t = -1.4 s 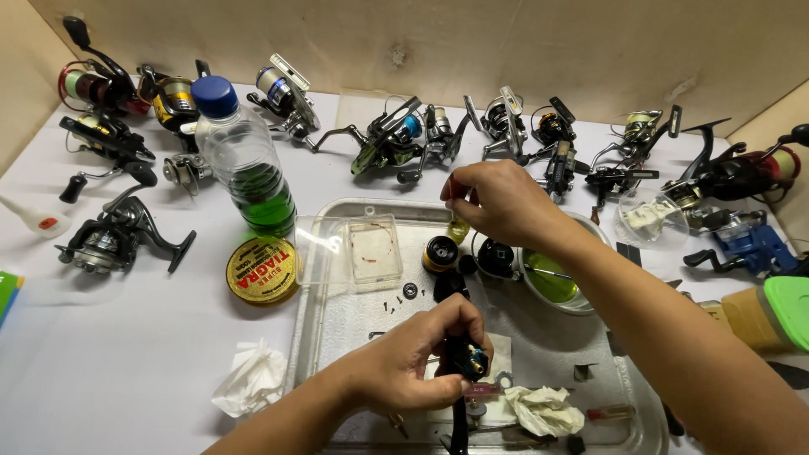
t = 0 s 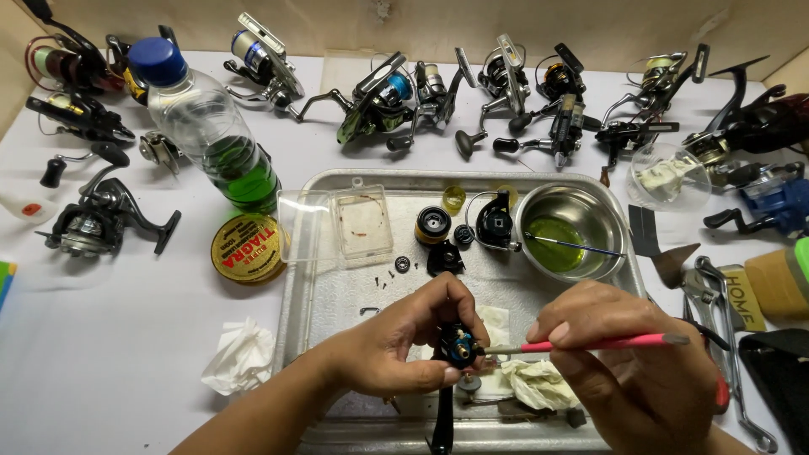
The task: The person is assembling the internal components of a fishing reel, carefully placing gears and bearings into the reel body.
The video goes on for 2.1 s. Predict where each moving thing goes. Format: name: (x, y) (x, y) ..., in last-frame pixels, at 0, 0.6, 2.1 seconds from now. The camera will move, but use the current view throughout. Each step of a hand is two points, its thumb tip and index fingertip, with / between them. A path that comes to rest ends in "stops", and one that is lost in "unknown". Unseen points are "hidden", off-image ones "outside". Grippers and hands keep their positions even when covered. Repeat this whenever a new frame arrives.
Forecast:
pink-handled brush: (584, 344) (561, 360) (483, 148)
right hand: (563, 347)/(556, 340) (537, 360)/(536, 353) (473, 151)/(478, 149)

